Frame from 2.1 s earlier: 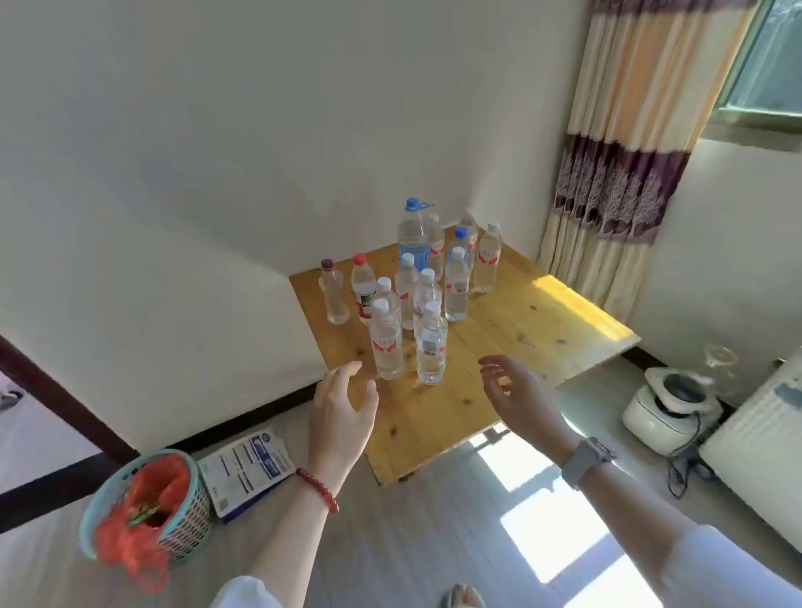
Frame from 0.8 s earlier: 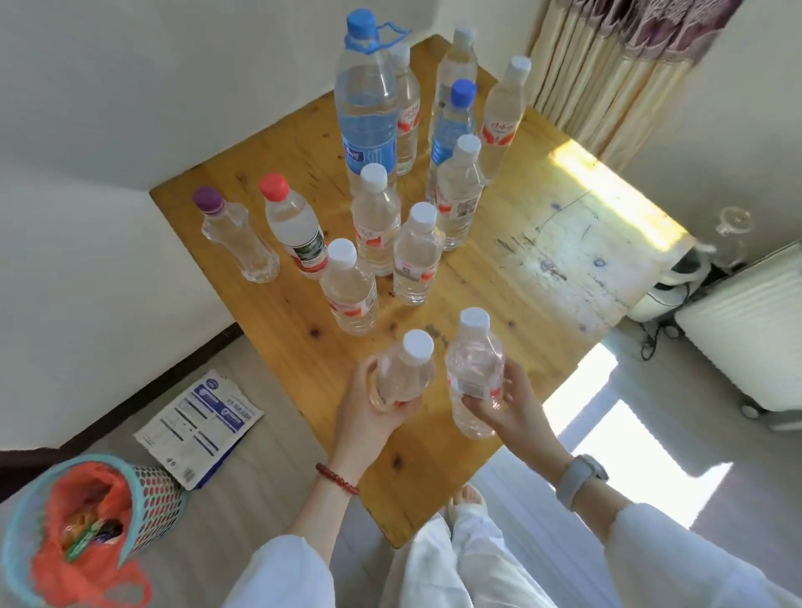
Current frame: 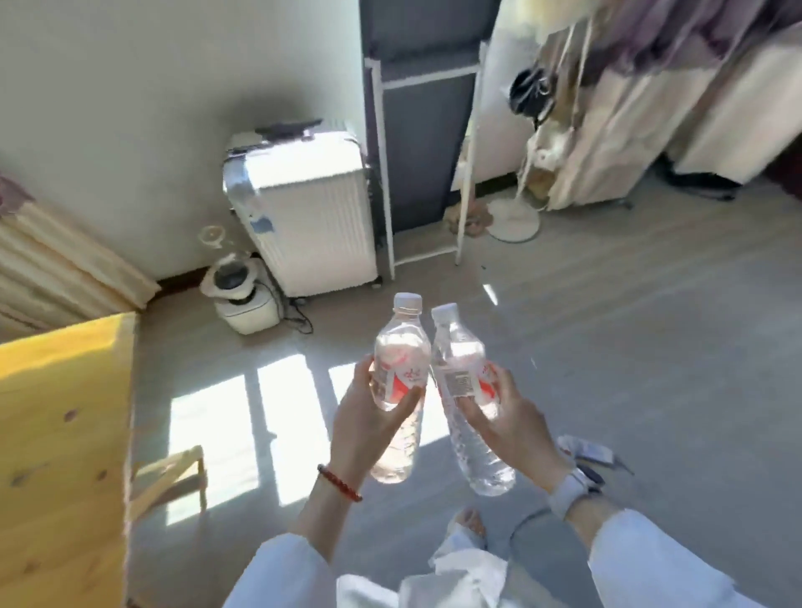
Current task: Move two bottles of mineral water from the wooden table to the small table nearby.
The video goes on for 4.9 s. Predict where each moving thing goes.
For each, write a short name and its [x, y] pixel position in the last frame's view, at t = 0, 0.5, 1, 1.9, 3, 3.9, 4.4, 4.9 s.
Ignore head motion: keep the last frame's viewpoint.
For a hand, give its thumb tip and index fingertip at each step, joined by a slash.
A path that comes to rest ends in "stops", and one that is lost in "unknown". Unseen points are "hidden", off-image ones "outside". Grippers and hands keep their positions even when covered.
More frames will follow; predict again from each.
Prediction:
white-capped water bottle: [400, 389] [680, 241] outside outside outside outside outside outside
white-capped water bottle: [470, 399] [738, 281] outside outside outside outside outside outside
left hand: [433, 388]/[394, 350] [693, 254]/[667, 229] outside outside outside outside outside outside
right hand: [466, 397]/[487, 359] [717, 281]/[744, 272] outside outside outside outside outside outside

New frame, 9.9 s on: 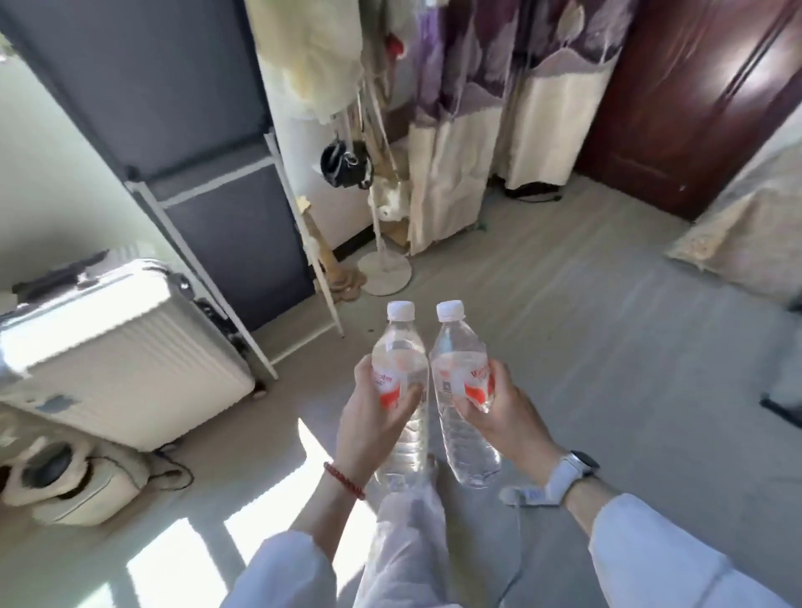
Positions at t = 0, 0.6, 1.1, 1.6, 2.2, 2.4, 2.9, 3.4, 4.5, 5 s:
white-capped water bottle: [400, 392] [582, 199] [730, 139] outside outside outside outside outside outside outside
white-capped water bottle: [464, 392] [632, 220] [768, 152] outside outside outside outside outside outside outside
left hand: [422, 384]/[382, 354] [607, 185]/[587, 176] [757, 125]/[736, 120] outside outside outside outside outside outside outside
right hand: [450, 393]/[474, 362] [629, 209]/[653, 206] [766, 139]/[793, 142] outside outside outside outside outside outside outside

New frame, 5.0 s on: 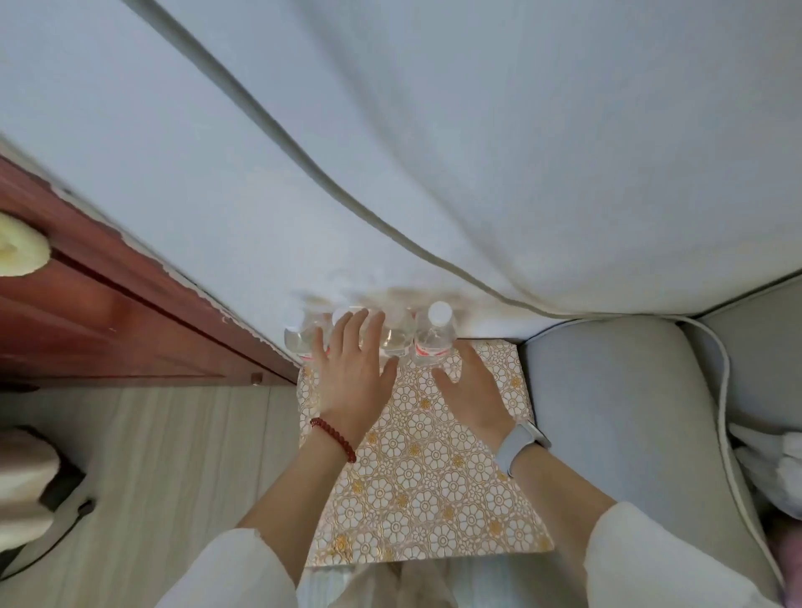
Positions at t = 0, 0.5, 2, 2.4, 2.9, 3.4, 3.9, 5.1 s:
left hand: [392, 356]/[377, 315] outside unknown
right hand: [432, 363]/[450, 331] outside unknown

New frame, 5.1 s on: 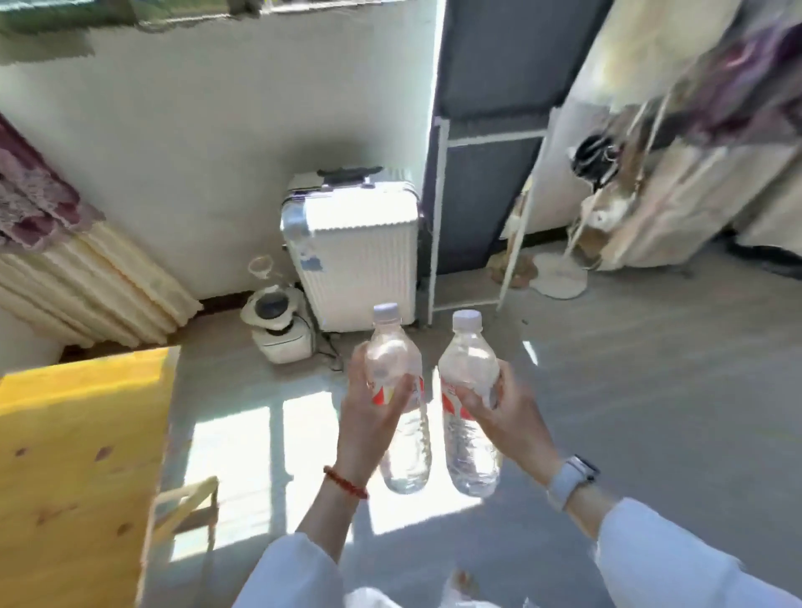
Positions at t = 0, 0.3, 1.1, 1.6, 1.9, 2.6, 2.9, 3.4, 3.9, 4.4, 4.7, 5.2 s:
white-capped water bottle: [397, 396] [598, 340] outside outside outside outside outside outside outside outside outside outside
white-capped water bottle: [470, 402] [675, 367] outside outside outside outside outside outside outside outside stops
left hand: [421, 375]/[383, 336] [621, 329]/[587, 289] outside outside outside outside outside outside outside outside outside outside
right hand: [464, 389]/[481, 367] [661, 351]/[682, 363] outside outside outside outside outside outside outside outside outside outside

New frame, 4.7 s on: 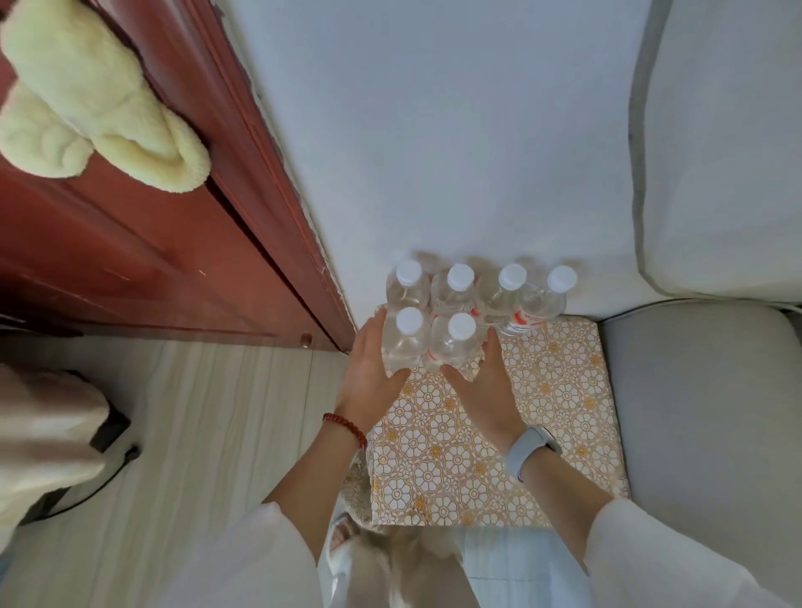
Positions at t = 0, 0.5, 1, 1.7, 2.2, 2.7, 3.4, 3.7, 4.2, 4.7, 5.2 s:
left hand: [407, 367]/[380, 309] outside unknown
right hand: [440, 364]/[483, 321] outside unknown

